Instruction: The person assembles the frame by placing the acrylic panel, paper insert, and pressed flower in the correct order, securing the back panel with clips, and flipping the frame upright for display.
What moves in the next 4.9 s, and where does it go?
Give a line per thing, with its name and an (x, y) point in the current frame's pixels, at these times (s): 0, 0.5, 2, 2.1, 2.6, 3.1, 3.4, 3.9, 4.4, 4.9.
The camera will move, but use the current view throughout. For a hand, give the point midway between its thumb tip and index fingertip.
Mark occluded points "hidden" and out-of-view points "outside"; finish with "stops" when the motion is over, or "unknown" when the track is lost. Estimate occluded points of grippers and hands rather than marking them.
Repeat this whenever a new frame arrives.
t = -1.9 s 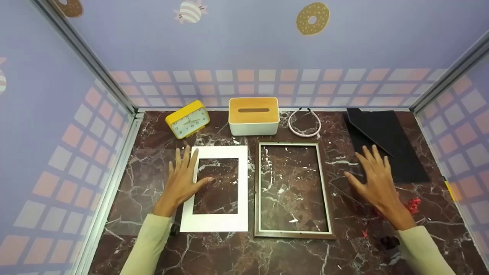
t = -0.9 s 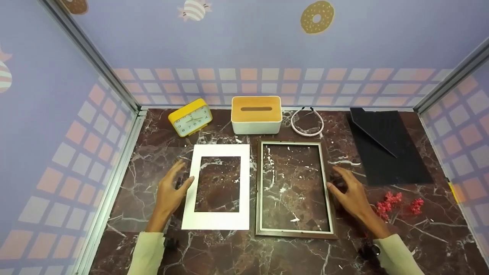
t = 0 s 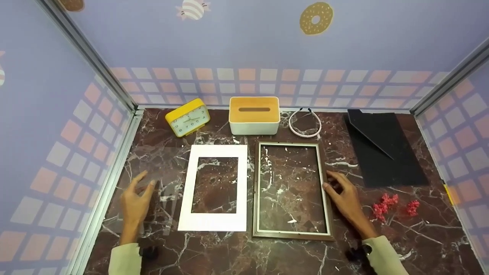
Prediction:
clear acrylic panel: (147, 189) (147, 189) (147, 189) (147, 189) (147, 188) (147, 189) (146, 189) (147, 190) (147, 186) (160, 180)
left hand: (148, 174) (124, 183) (118, 194) (117, 194) (119, 197) (114, 192) (110, 195) (116, 196) (108, 194) (129, 190)

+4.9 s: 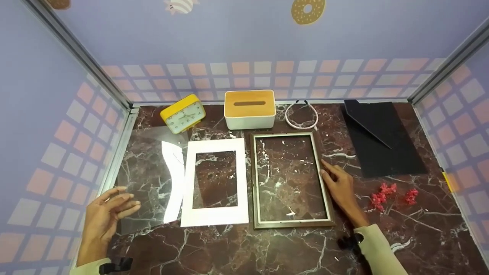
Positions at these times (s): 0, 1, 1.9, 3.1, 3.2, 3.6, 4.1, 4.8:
clear acrylic panel: (155, 176) (204, 172) (238, 177) (279, 181) (280, 181) (284, 181) (287, 180) (288, 178)
left hand: (125, 188) (172, 184) (211, 187) (240, 191) (242, 191) (246, 190) (255, 187) (256, 179)
right hand: (319, 162) (319, 161) (319, 161) (320, 171) (317, 174) (311, 186) (315, 188) (319, 180)

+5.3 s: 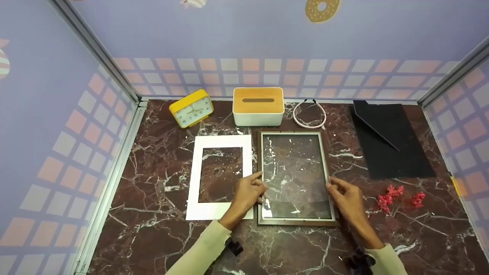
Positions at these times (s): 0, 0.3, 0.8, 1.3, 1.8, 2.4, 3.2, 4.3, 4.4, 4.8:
left hand: (262, 175) (261, 175) (260, 176) (257, 176) (258, 176) (258, 175) (251, 172) (199, 170) (197, 171) (195, 171)

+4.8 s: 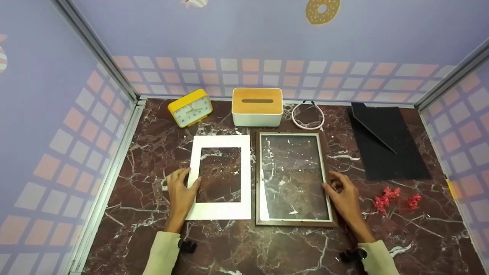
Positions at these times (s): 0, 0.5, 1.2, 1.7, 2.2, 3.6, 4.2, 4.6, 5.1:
left hand: (193, 171) (191, 173) (190, 178) (189, 174) (191, 176) (187, 178) (186, 177) (185, 177) (180, 171)

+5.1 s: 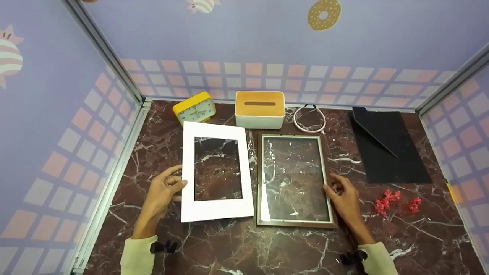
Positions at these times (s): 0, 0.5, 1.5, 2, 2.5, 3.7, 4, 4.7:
white paper mat insert: (217, 170) (237, 166) (276, 171) (289, 174) (295, 176) (296, 176) (295, 177) (290, 175)
left hand: (184, 170) (202, 170) (242, 170) (255, 173) (259, 172) (261, 172) (261, 171) (254, 160)
right hand: (325, 177) (325, 176) (316, 184) (319, 186) (324, 186) stops

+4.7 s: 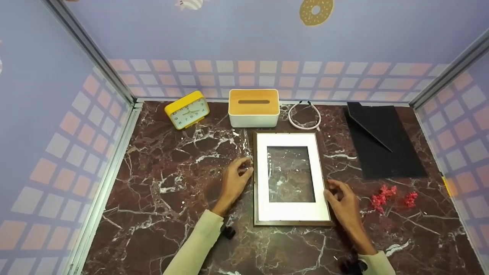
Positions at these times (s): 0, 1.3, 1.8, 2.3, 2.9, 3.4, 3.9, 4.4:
small red pressed flower sprig: (410, 199) (410, 199) (410, 199) (410, 199) (410, 199) (410, 199) (408, 196) (398, 183)
right hand: (324, 183) (332, 179) (370, 185) (398, 194) (402, 200) (400, 202) (405, 205) (395, 192)

